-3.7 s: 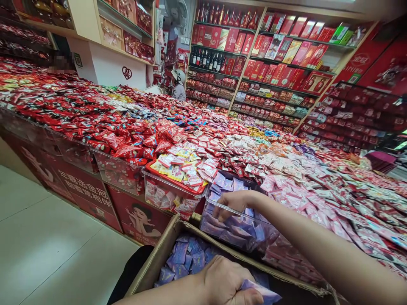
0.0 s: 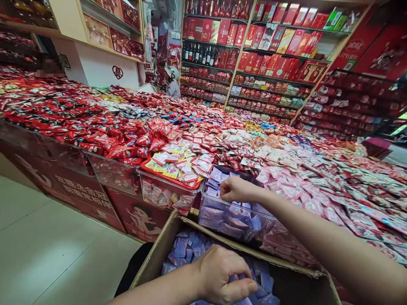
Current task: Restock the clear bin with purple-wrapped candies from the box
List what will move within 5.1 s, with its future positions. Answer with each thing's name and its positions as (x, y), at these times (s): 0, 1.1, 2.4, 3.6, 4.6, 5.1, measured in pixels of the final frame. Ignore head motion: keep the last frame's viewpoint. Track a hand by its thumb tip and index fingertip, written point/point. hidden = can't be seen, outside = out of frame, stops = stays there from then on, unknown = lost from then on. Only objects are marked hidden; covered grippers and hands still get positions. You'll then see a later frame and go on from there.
purple-wrapped candy: hidden (238, 253) (260, 238) hidden hidden hidden
left hand: (256, 289)/(255, 287) (235, 229)/(238, 234) (234, 234)/(252, 249) (253, 268)/(259, 278) (243, 278)/(245, 280) unknown
right hand: (222, 201)/(224, 201) (245, 262)/(247, 258) (273, 251)/(266, 244) (252, 205)/(245, 203) (257, 217)/(256, 219) (238, 206)/(234, 204)

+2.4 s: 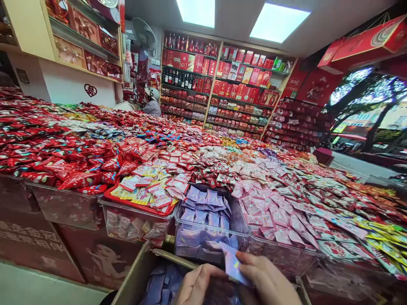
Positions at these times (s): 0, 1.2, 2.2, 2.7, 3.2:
left hand: (208, 264)/(229, 278) (230, 302)/outside outside unknown
right hand: (247, 276)/(240, 270) (230, 225)/(224, 223) (232, 239)/(232, 241) (217, 228)/(214, 226) unknown

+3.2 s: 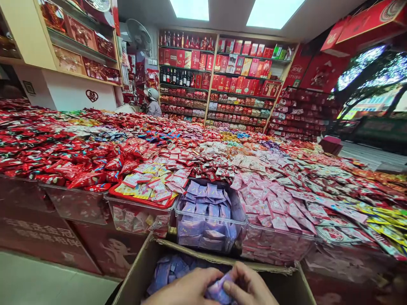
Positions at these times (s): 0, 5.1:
left hand: outside/(226, 286) outside/(209, 288)

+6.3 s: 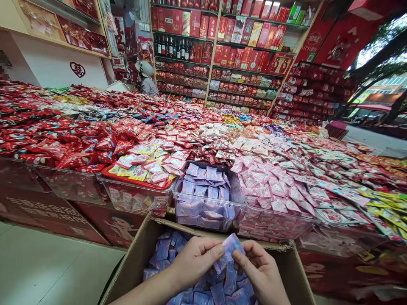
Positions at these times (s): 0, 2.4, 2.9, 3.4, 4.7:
purple-wrapped candy: hidden hidden hidden (219, 247) (234, 211)

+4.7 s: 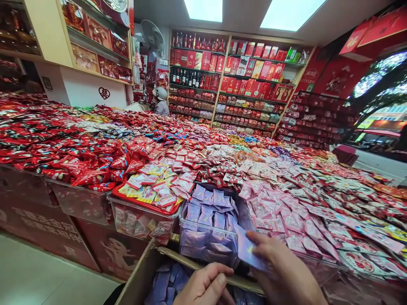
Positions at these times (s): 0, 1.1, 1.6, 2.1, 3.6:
purple-wrapped candy: hidden hidden hidden outside (248, 224)
right hand: (253, 247)/(249, 243) (229, 263)/(231, 262) unknown

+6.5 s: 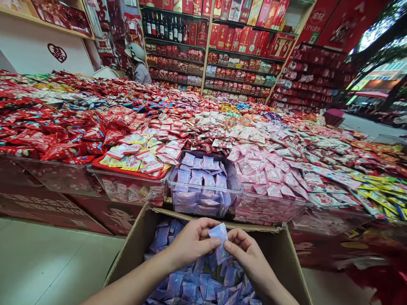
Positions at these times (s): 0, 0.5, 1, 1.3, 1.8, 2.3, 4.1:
purple-wrapped candy: (219, 241) (221, 232) (221, 233) (220, 240) (229, 229) hidden hidden
left hand: (223, 241)/(223, 228) (220, 231)/(221, 228) (220, 235)/(220, 222) (220, 232)/(220, 231) (209, 216)/(219, 233) (214, 230)/(219, 246) (206, 273)/(207, 251)
right hand: (226, 242)/(227, 244) (229, 239)/(227, 239) (231, 246)/(231, 231) (233, 249)/(227, 234) (242, 245)/(233, 237) (221, 168)/(219, 172) (208, 253)/(210, 256)

